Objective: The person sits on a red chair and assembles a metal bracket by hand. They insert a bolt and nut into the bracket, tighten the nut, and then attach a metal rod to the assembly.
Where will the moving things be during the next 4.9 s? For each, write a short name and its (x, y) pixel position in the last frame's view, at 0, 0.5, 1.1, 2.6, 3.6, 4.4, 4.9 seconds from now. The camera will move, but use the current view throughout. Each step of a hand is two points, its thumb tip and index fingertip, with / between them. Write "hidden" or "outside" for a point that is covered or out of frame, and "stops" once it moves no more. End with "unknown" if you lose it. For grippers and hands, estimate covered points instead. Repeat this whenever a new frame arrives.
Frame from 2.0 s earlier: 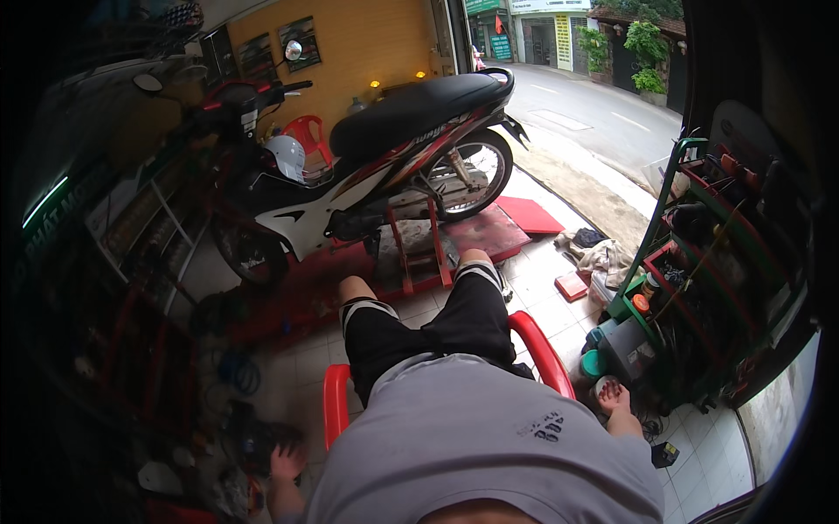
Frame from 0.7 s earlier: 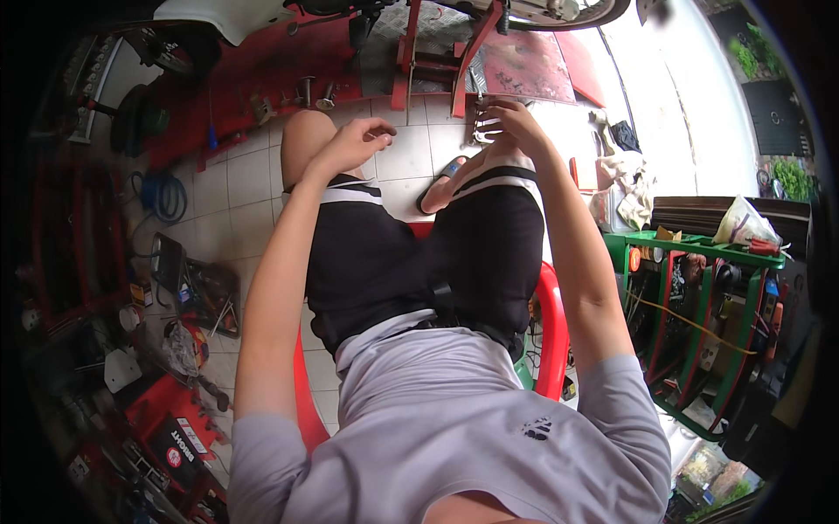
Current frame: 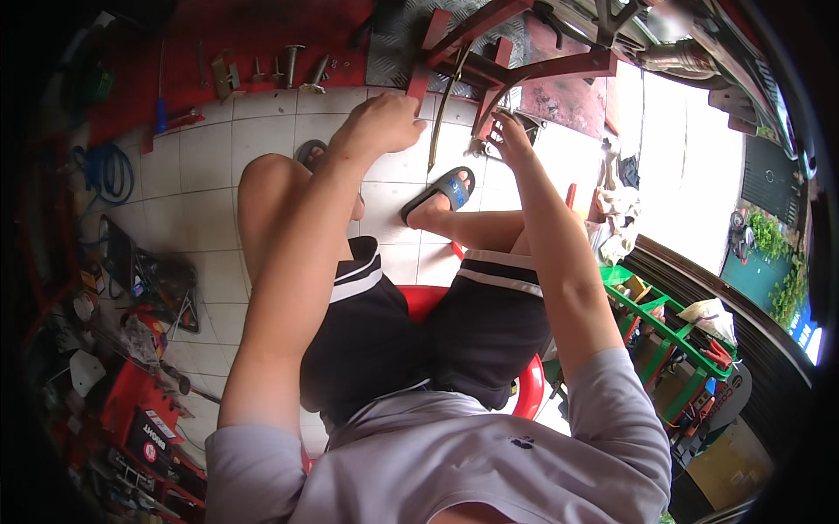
brass U-shaped metal bracket: (225, 77) (225, 77) (225, 77) (406, 57) (469, 150) (469, 159) (506, 145)
curved flat metal arm: (496, 109) (518, 117) (527, 124) (521, 116) (534, 124) (519, 121) (538, 114)
left hand: (415, 127)/(402, 115) (425, 127)/(412, 120) (352, 56)/(358, 51) (443, 43)/(442, 28) (506, 137)/(509, 128) (500, 147)/(492, 158) (503, 168)/(520, 157)
right hand: (492, 114)/(491, 109) (502, 138)/(497, 145) (516, 132)/(513, 148) (521, 145)/(522, 126) (512, 157)/(504, 156) (520, 145)/(510, 144) (548, 143)/(534, 137)

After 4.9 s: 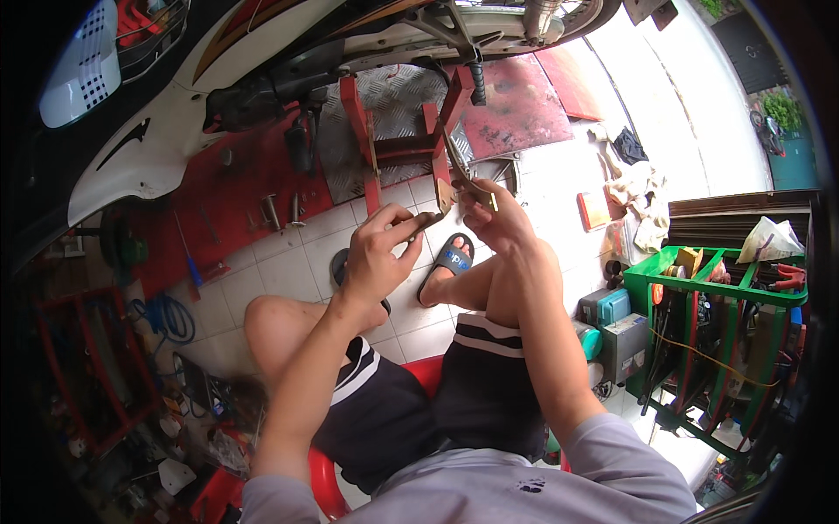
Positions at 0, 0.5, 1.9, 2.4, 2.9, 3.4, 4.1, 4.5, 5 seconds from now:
brass U-shaped metal bracket: (435, 210) (468, 254) (464, 259) (447, 264) (445, 267) (443, 260) (449, 258) (440, 256) (431, 253)
curved flat metal arm: (460, 162) (454, 182) stops
left hand: (418, 238)/(426, 222) (451, 268)/(462, 242) (447, 267)/(458, 246) (437, 269)/(437, 234) (438, 268)/(436, 237) (431, 265)/(429, 235) (435, 267)/(433, 221) (433, 252)/(437, 220) (438, 242)/(434, 205)
right hand: (473, 185)/(459, 188) (467, 197)/(460, 204) (471, 186)/(468, 198) (468, 188)/(469, 204) (465, 189)/(461, 203) stops

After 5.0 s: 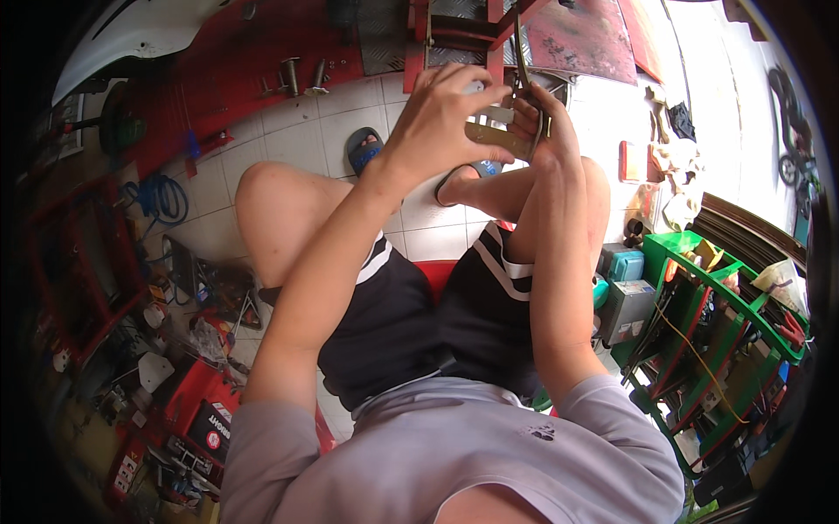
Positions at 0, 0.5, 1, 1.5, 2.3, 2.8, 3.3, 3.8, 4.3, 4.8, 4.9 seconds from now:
brass U-shaped metal bracket: (488, 135) (469, 134) (469, 135) (465, 136) (459, 115) (459, 116) (461, 114) (468, 112) (481, 122) (500, 124) (504, 125)
short metal bolt: hidden hidden hidden hidden (535, 68) (539, 94) (527, 96) (505, 86) (523, 93) (532, 95) (534, 95)
left hand: (494, 127)/(501, 84) (333, 80)/(333, 75) (318, 79)/(322, 75) (326, 70)/(327, 66) (542, 60)/(540, 61) (553, 90)/(548, 89) (537, 93)/(536, 84) (505, 141)/(522, 85) (495, 121)/(478, 100) (517, 113)/(502, 92) (521, 111)/(504, 92)
right hand: (533, 82)/(526, 94) (530, 82)/(524, 96) (534, 84)/(526, 96) (529, 85)/(521, 95) (514, 77)/(500, 71) (511, 75)/(497, 63) (511, 74)/(502, 62) (521, 74)/(505, 71) (529, 74)/(515, 77) (541, 70)/(515, 71) (543, 69)/(516, 71)

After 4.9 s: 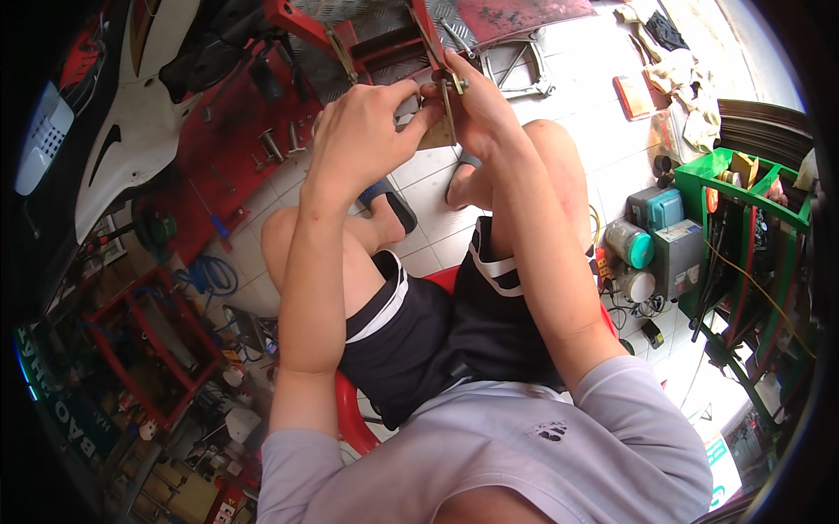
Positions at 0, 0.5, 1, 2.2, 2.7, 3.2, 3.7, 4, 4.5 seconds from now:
brass U-shaped metal bracket: (433, 128) (432, 127) (434, 126) (429, 133) (422, 136) (419, 151) (414, 152) (412, 138) (463, 124)
short metal bolt: (456, 83) (457, 82) (463, 83) (466, 86) (480, 94) (480, 114) (473, 115) (466, 93) (472, 102)
small metal nut: hidden hidden hidden hidden hidden hidden hidden (320, 82) (408, 89)
left hand: (431, 110)/(413, 99) (425, 92)/(410, 94) (430, 91)/(415, 82) (402, 85)/(405, 71) (274, 110)/(281, 107) (310, 124)/(306, 118) (309, 115)/(305, 115) (335, 83)/(332, 80) (407, 93)/(400, 80)
right hand: (450, 52)/(428, 69) (446, 55)/(429, 70) (456, 45)/(435, 61) (442, 42)/(433, 71) (449, 49)/(452, 76) (448, 63)/(448, 86) (440, 60)/(440, 87) (445, 49)/(437, 79) (467, 60)/(447, 75)

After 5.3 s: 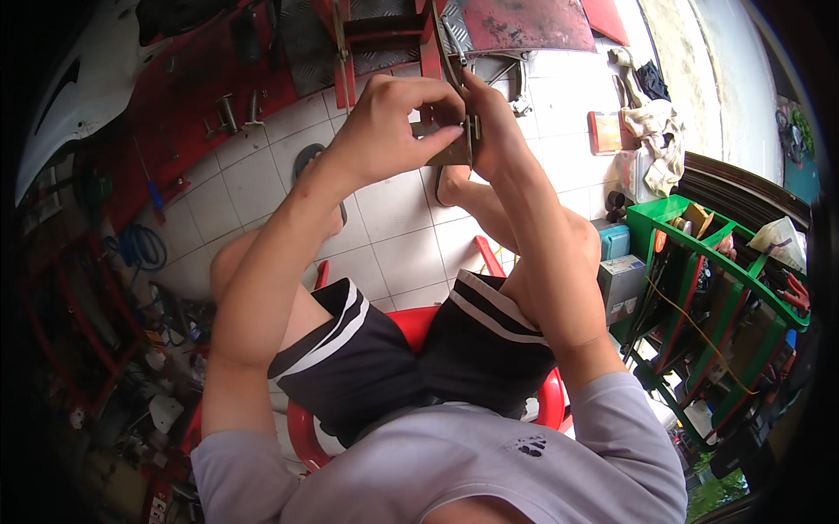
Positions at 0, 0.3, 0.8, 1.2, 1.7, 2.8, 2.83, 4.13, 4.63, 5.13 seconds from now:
brass U-shaped metal bracket: (443, 148) (442, 146) (440, 144) (414, 136) (412, 132) (432, 137) (432, 139) (431, 150) (434, 150) (439, 147)
short metal bolt: (475, 127) (474, 122) (465, 123) hidden hidden (472, 119) (471, 121) (459, 115) (462, 113) hidden
small metal nut: (463, 126) (464, 121) (457, 120) hidden hidden (460, 114) (461, 114) (449, 117) stops
left hand: (452, 130)/(458, 110) (449, 125)/(453, 107) (443, 127)/(451, 111) (446, 129)/(452, 116) (436, 117)/(439, 106) (449, 122)/(454, 104) (449, 120)/(453, 102) (435, 126)/(446, 108) (435, 118)/(447, 104) (439, 121)/(447, 107)
right hand: (466, 73)/(433, 91) (467, 66)/(432, 88) (463, 70)/(426, 91) (454, 65)/(427, 88) (451, 65)/(421, 84) (464, 62)/(430, 83) (466, 59)/(434, 84) (457, 76)/(425, 90) (464, 68)/(427, 82) (452, 83)/(429, 89)

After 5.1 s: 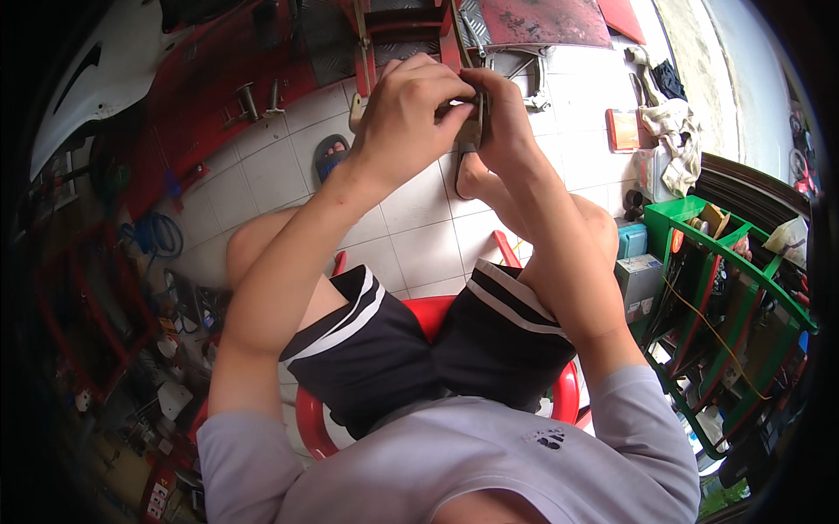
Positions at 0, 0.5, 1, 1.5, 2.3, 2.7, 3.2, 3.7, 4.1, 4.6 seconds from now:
brass U-shaped metal bracket: (459, 132) (423, 141) (419, 125) (422, 137) (416, 137) (426, 135) (412, 125) (415, 126) (431, 130) (442, 142)
thin straight metal rod: (367, 68) (367, 68) (372, 72) (353, 85) (353, 87) (338, 87) (329, 95) (330, 95) (333, 84) (290, 90)
left hand: (459, 105)/(467, 91) (345, 40)/(342, 46) (377, 92)/(390, 106) (354, 89)/(366, 99) (347, 81)/(364, 92) (354, 75)/(370, 85) (362, 77)/(379, 89) (361, 80)/(378, 91) (366, 72)/(385, 86) (275, 95)/(276, 95)
right hand: (472, 70)/(449, 77) (471, 77)/(448, 81) (477, 68)/(456, 72) (467, 74)/(448, 77) (467, 81)/(446, 83) (504, 72)/(496, 71) (362, 133)/(395, 136) (363, 128)/(389, 132) (359, 125)/(381, 131) (356, 131)/(377, 144)

